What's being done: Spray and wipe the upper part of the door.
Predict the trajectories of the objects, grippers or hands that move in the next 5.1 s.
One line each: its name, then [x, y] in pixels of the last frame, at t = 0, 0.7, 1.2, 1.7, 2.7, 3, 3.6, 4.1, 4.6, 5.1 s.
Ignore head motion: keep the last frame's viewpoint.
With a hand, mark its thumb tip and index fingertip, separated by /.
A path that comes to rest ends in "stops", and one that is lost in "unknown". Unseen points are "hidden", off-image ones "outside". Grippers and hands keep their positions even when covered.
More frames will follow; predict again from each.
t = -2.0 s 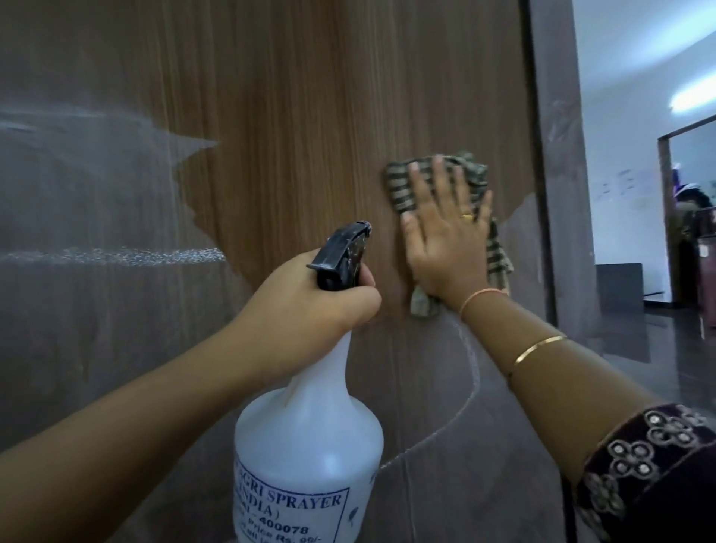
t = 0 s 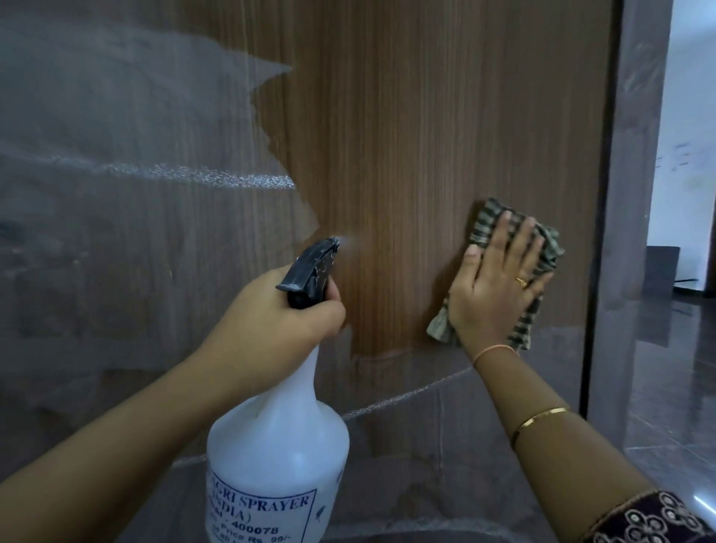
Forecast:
white spray bottle with black nozzle: [282, 423] [98, 389] [58, 343] outside outside outside outside [50, 464] [246, 476] [281, 490]
green checked cloth: [503, 269] [317, 239] [286, 128] [133, 114] [150, 218] [216, 225] [238, 269] [241, 292] [502, 290] [373, 324]
left hand: [341, 321]/[345, 319] [161, 268]/[169, 261] [112, 214]/[123, 219] outside/[4, 177] outside outside [13, 328]/[25, 320] [128, 329]/[143, 314] [303, 370]/[302, 358] [338, 392]/[339, 368]
right hand: [474, 248]/[508, 212] [271, 218]/[305, 173] [228, 123]/[225, 57] [49, 106]/[38, 27] [79, 251]/[50, 186] [164, 240]/[143, 182] [185, 251]/[219, 199] [197, 295]/[189, 243] [474, 273]/[505, 237] [337, 325]/[337, 279]

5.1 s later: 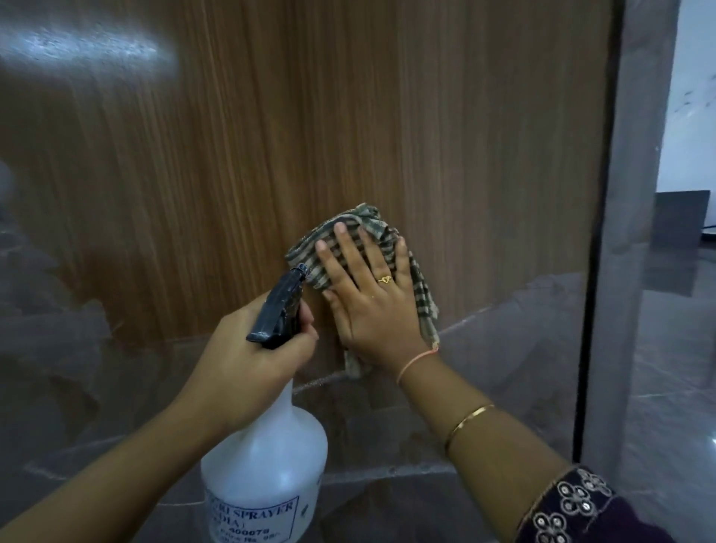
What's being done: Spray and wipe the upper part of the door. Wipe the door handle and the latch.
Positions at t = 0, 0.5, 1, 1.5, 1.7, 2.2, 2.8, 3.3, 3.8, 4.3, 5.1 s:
white spray bottle with black nozzle: [267, 434] [332, 430] [292, 469] [38, 505] outside outside outside outside outside outside outside
green checked cloth: [365, 282] [555, 257] [561, 265] [384, 292] [250, 277] [71, 66] [44, 39] outside outside outside [49, 144]
left hand: [318, 343]/[323, 322] [365, 347]/[367, 329] [322, 360]/[319, 344] [93, 359]/[103, 341] outside outside outside outside outside outside outside
right hand: [329, 286]/[325, 239] [516, 249]/[538, 207] [538, 246]/[577, 217] [342, 275]/[369, 231] [197, 274]/[210, 222] outside outside outside outside outside [18, 184]/outside

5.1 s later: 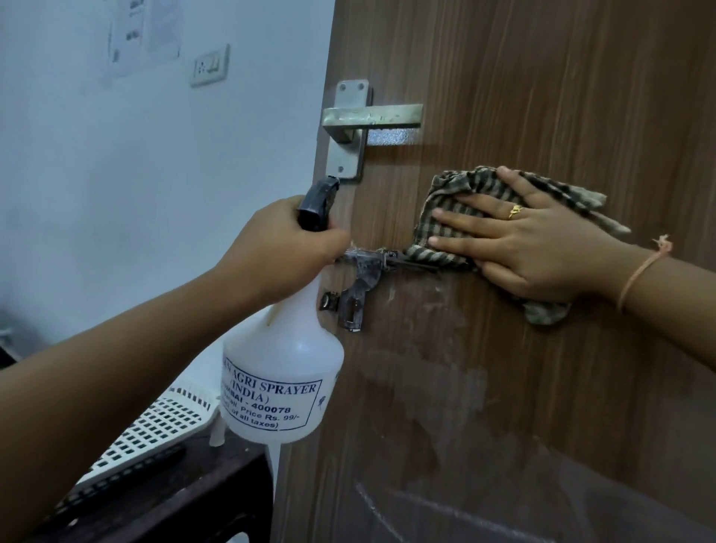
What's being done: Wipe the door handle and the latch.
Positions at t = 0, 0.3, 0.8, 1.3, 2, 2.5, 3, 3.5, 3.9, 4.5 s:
white spray bottle with black nozzle: [288, 338] [252, 342] [261, 363] [258, 372] [229, 368] [232, 386] [220, 384] [232, 386] [208, 400] [276, 407]
green checked cloth: [509, 230] [419, 217] [367, 189] [365, 208] [476, 92] [321, 111] [334, 88] [411, 81] [445, 128] [465, 199]
left hand: [345, 238]/[330, 241] [309, 235]/[298, 233] [319, 254]/[308, 247] [310, 264]/[305, 261] [291, 243]/[284, 252] [301, 262]/[290, 272] [281, 261]/[278, 261] [297, 255]/[287, 258] [282, 274]/[277, 278] [338, 298]/[336, 302]
right hand: [473, 257]/[434, 236] [389, 241]/[357, 221] [339, 223]/[303, 229] [359, 230]/[322, 223] [458, 47]/[432, 33] [335, 106]/[320, 121] [306, 179]/[303, 167] [346, 72]/[362, 76] [423, 74]/[419, 83] [453, 231]/[437, 191]

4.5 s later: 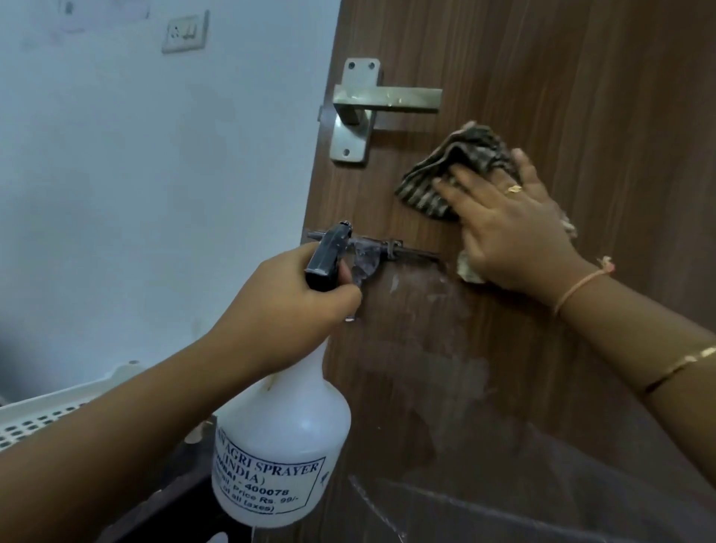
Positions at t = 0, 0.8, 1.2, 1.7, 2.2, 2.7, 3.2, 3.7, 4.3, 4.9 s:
white spray bottle with black nozzle: [289, 401] [323, 443] [314, 447] [307, 457] [236, 470] [229, 482] [217, 488] [244, 493] [226, 499] [212, 502]
green checked cloth: [475, 190] [434, 319] [402, 303] [383, 376] [306, 333] [298, 421] [458, 259] [300, 246] [326, 281] [309, 375]
metal sliding door latch with hasp: [369, 253] [369, 253] [347, 251] [358, 256] [350, 246] [344, 256] [344, 256] [341, 258] [348, 249] [348, 256]
left hand: [354, 285]/[351, 290] [382, 345]/[372, 329] [374, 347]/[360, 333] [361, 354]/[351, 341] [292, 346]/[297, 332] [290, 351]/[292, 339] [276, 352]/[282, 340] [308, 351]/[302, 349] [292, 360]/[285, 352] [277, 363]/[282, 355]
right hand: [462, 222]/[446, 181] [375, 340]/[397, 289] [353, 319]/[352, 281] [338, 406]/[327, 358] [293, 297]/[312, 247] [294, 403]/[294, 382] [469, 223]/[470, 188] [288, 225]/[286, 236] [278, 297]/[291, 255] [292, 411]/[295, 371]

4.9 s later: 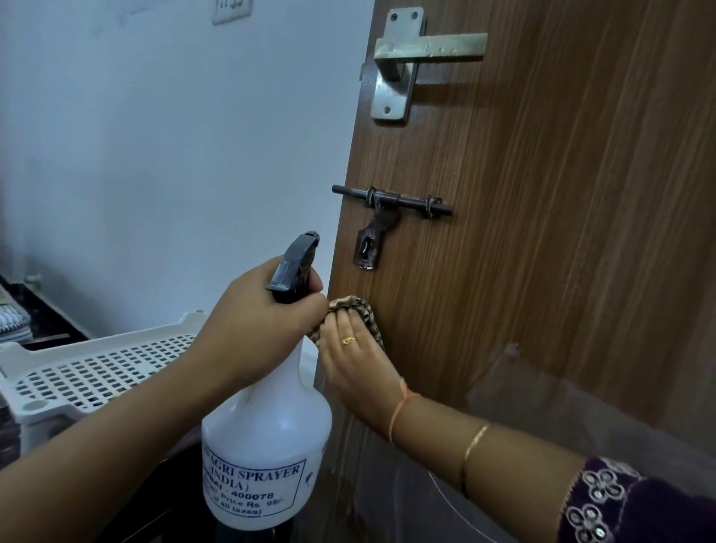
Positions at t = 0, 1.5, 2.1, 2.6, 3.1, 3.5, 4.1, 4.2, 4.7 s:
white spray bottle with black nozzle: [270, 405] [317, 453] [319, 463] [323, 476] [352, 493] [391, 497] [435, 502] [451, 507] outside
green checked cloth: [349, 327] [473, 323] [478, 309] [540, 407] [618, 336] [580, 350] [646, 428] [617, 419] [604, 428]
left hand: [321, 300]/[325, 296] [366, 362]/[371, 343] [374, 371]/[373, 352] [373, 381]/[375, 370] [411, 397]/[410, 383] [440, 409]/[444, 403] [484, 423]/[487, 414] [505, 430]/[501, 420] [579, 499]/[574, 481]
right hand: [334, 356]/[337, 323] [473, 311]/[465, 266] [445, 308]/[459, 289] [590, 351]/[579, 343] [615, 340]/[602, 306] [527, 343]/[523, 301] [589, 405]/[619, 362] [553, 402]/[576, 355] [548, 420]/[557, 373]

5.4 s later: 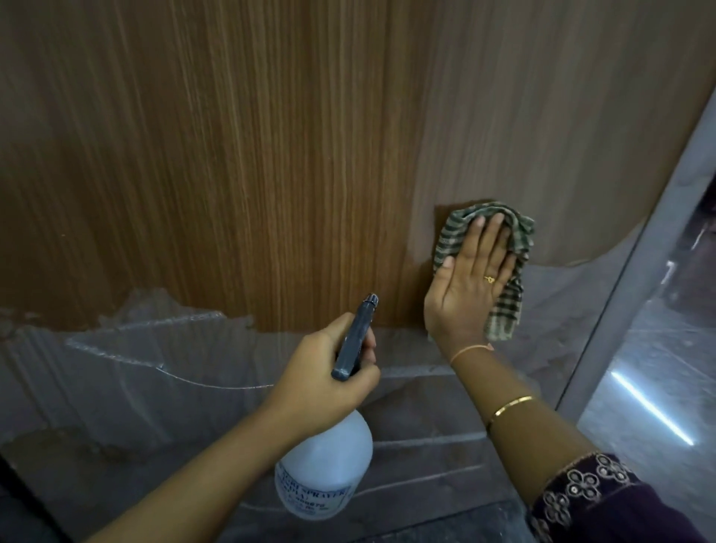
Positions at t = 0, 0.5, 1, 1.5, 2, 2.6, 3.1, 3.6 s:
white spray bottle with black nozzle: [328, 431] [341, 432] [429, 416] [471, 412] [492, 421] [446, 461] [410, 499] [412, 513]
green checked cloth: [484, 266] [379, 289] [550, 277] [618, 251] [577, 359] [487, 353] [463, 367] [541, 378]
left hand: [374, 365]/[375, 351] [375, 368]/[374, 351] [460, 364]/[467, 347] [503, 365]/[508, 348] [524, 376]/[523, 364] [471, 414]/[467, 397] [430, 444]/[427, 424] [441, 453]/[434, 434]
right hand: [450, 256]/[484, 218] [341, 308]/[331, 266] [521, 264]/[548, 230] [600, 229]/[634, 200] [560, 343]/[584, 323] [447, 352]/[470, 320] [424, 363]/[448, 333] [543, 358]/[569, 358]

